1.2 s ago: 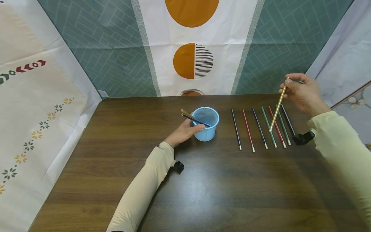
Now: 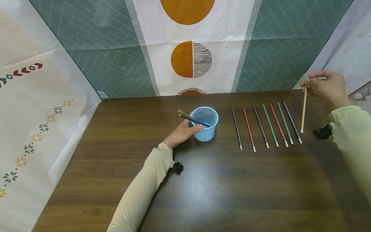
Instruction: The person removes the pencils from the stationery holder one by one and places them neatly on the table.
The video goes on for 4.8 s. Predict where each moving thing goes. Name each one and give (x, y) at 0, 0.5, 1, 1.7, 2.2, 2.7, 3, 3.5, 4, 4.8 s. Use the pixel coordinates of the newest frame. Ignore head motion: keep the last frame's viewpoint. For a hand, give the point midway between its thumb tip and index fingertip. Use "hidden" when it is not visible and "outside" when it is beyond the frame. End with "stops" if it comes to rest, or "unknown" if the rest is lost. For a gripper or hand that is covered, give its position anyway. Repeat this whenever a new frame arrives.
yellow pencil: (304, 106) (310, 115) (307, 116) (306, 116) (307, 116) (308, 116) (309, 117) (288, 115) stops
right hand: (305, 79) (297, 94) (291, 99) (288, 102) (289, 100) (292, 100) (292, 101) (283, 86) (226, 85) (185, 105)

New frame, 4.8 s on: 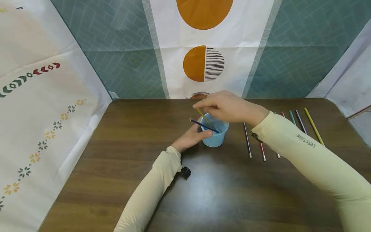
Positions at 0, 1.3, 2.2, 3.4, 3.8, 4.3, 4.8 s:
yellow pencil: (205, 119) (223, 108) (239, 103) (254, 111) (261, 112) (273, 114) (296, 114)
right hand: (198, 109) (237, 89) (251, 78) (259, 82) (266, 83) (274, 85) (295, 86)

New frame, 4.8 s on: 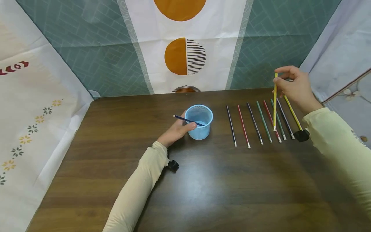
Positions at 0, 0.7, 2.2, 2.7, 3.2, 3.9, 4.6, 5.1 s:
yellow pencil: hidden (312, 104) (306, 106) (304, 107) (304, 107) (291, 117) stops
right hand: (273, 76) (299, 82) (293, 95) (291, 96) (291, 96) (292, 89) (257, 66) (219, 76)

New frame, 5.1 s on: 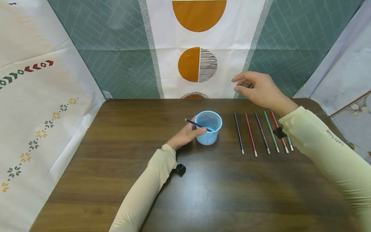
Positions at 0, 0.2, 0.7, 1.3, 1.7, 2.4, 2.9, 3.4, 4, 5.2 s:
dark blue pencil: (199, 126) (199, 126) (199, 126) (207, 119) (213, 113) (214, 111) (215, 109) (219, 105) (228, 102) (230, 125)
right hand: (232, 84) (216, 93) (186, 116) (195, 109) (208, 99) (211, 94) (215, 90) (221, 84) (232, 78) (226, 106)

